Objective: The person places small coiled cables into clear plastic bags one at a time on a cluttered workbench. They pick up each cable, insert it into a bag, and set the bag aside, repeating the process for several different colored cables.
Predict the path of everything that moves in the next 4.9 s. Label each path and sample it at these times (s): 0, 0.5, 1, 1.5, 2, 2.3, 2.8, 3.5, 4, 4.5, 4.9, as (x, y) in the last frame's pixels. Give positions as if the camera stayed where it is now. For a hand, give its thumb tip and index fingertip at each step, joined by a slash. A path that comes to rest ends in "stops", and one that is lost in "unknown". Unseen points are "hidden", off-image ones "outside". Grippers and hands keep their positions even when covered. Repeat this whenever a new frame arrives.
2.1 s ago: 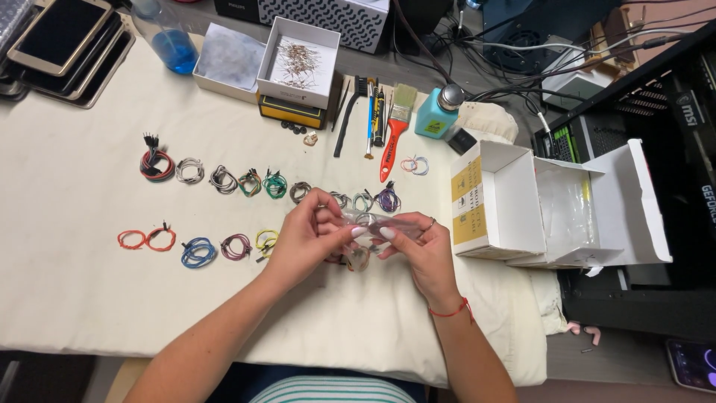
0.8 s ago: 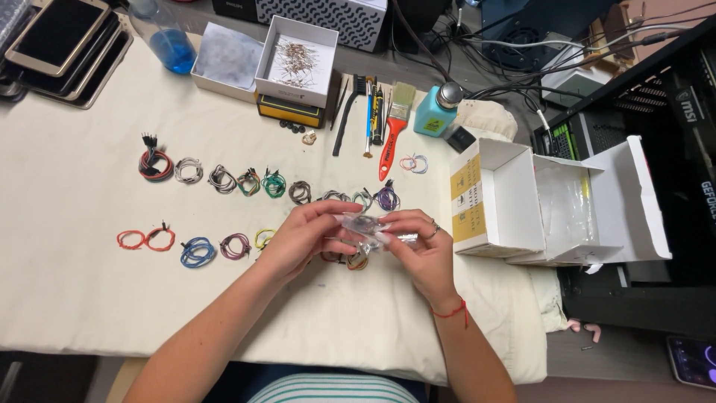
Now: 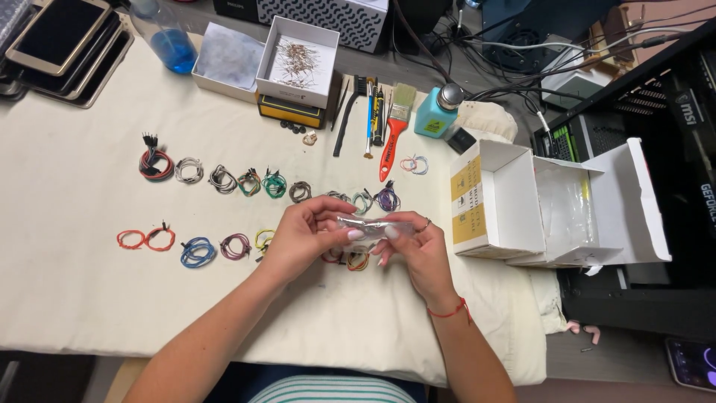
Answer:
folded clear plastic bag with cable: (369, 231) (365, 232) (365, 233) (363, 235) (364, 237) (362, 234) (297, 252) (121, 141) (51, 130) (26, 133) (36, 127)
left hand: (356, 239)/(352, 211) (357, 241)/(354, 209) (358, 236)/(357, 216) (360, 237)/(361, 220) (362, 240)/(361, 223) (357, 237)/(356, 221) (283, 262)/(278, 241) (105, 146)/(77, 135) (44, 134)/(22, 138) (27, 141)/(16, 147) (19, 135)/(14, 133)
right hand: (386, 228)/(381, 218) (386, 229)/(385, 224) (382, 233)/(381, 224) (378, 232)/(379, 231) (380, 234)/(380, 232) (377, 234)/(375, 223) (361, 244)/(361, 236) (385, 224)/(383, 216) stops

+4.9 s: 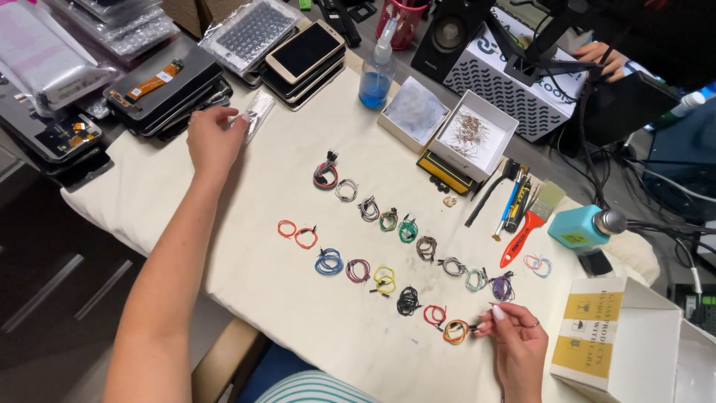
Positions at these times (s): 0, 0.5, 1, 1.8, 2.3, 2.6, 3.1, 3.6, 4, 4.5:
clear plastic bag: (705, 394) (705, 394) (705, 394) (711, 381) outside outside outside (415, 384) (407, 391) (419, 367)
left hand: (243, 118)/(239, 113) (311, 161)/(308, 160) (456, 272)/(465, 270) (448, 273)/(452, 264) (467, 319)/(476, 315) outside/(548, 369) outside (390, 329)/(383, 330) (451, 378)/(463, 353) (461, 370)/(473, 354)
right hand: (498, 316)/(496, 305) (528, 321)/(529, 313) (564, 338)/(566, 329) (687, 396)/(684, 399) outside outside outside (497, 378)/(508, 393) (456, 386)/(460, 388) outside

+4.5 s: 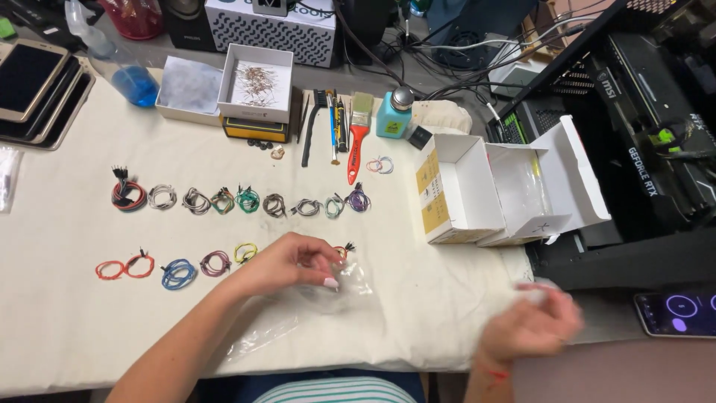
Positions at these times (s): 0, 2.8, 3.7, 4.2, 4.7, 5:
clear plastic bag: (296, 308) (276, 288) (275, 292) stops
left hand: (335, 286)/(342, 268) (302, 237)/(300, 217) (300, 232)/(299, 221) (302, 235)/(301, 226) (304, 237)/(303, 229) (308, 239)/(307, 232)

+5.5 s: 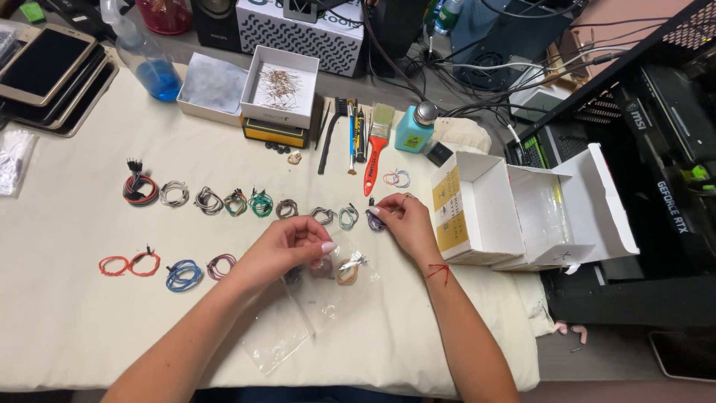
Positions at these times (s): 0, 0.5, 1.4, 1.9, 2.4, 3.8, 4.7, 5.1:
coiled purple cable: (376, 219) (375, 224) (363, 228) (373, 231) (366, 235) (352, 242) (351, 237) (341, 243)
left hand: (331, 251)/(330, 243) (327, 248)/(323, 229) (328, 250)/(327, 234) (329, 249)/(327, 232) (331, 249)/(329, 233) (326, 243)/(327, 231) (322, 234)/(321, 224) (320, 228)/(321, 223)
right hand: (376, 211)/(378, 207) (375, 226)/(381, 218) (367, 230)/(364, 223) (372, 228)/(371, 227) (366, 238)/(365, 230) (354, 245)/(355, 232) (352, 238)/(353, 227) (350, 247)/(350, 234)

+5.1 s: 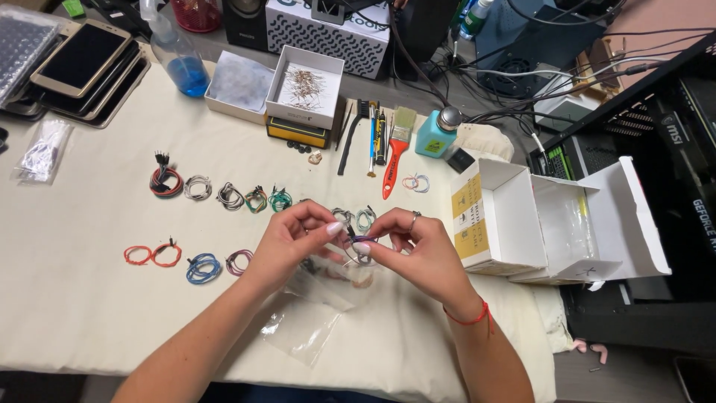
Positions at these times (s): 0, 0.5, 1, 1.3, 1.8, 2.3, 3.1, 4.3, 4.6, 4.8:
clear plastic bag: (314, 297) (310, 301) (312, 296) (312, 294) (315, 294) (336, 281) (328, 248) (336, 244) (324, 249) (321, 236)
coiled purple cable: (361, 245) (363, 240) (354, 250) (353, 257) (354, 258) (345, 273) hidden (351, 259) (320, 269) (323, 276)
left hand: (340, 229)/(341, 224) (337, 228)/(336, 221) (339, 229)/(338, 215) (336, 226)/(336, 213) (330, 221)/(329, 207) (342, 235)/(359, 237) (331, 230)/(327, 218) (339, 235)/(335, 224) (329, 224)/(328, 219) (295, 201)/(318, 203)
right hand: (369, 249)/(370, 237) (371, 240)/(372, 229) (365, 248)/(359, 239) (360, 247)/(357, 244) (364, 250)/(362, 241) (381, 237)/(379, 238) (341, 255)/(347, 249) (393, 234)/(402, 239) (358, 272)/(374, 210) (352, 257)/(348, 247)

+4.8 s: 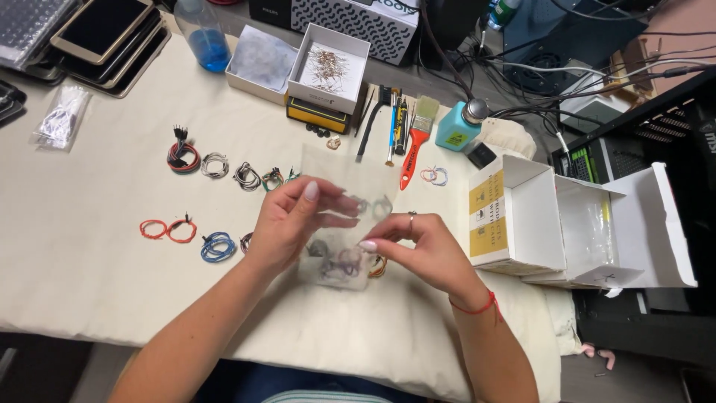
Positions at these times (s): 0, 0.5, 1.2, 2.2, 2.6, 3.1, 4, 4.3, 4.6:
clear plastic bag: (341, 224) (395, 175) (386, 186) (377, 197) (377, 205) (378, 203) (375, 193) stops
coiled purple cable: (341, 265) (378, 254) (372, 228) (354, 223) (352, 232) (351, 230) (356, 219) stops
left hand: (319, 186)/(341, 191) (365, 231)/(371, 225) (361, 233)/(361, 195) (371, 257)/(369, 208) (373, 266)/(366, 234) (370, 254)/(364, 231) (364, 234)/(357, 214) (362, 231)/(361, 210) (366, 242)/(369, 204)
right hand: (370, 248)/(367, 238) (431, 195)/(430, 190) (392, 209)/(396, 205) (388, 213)/(402, 216) (382, 216)/(396, 215) (383, 219)/(402, 217) (375, 225)/(393, 199) (380, 228)/(392, 202) (371, 234)/(379, 206)

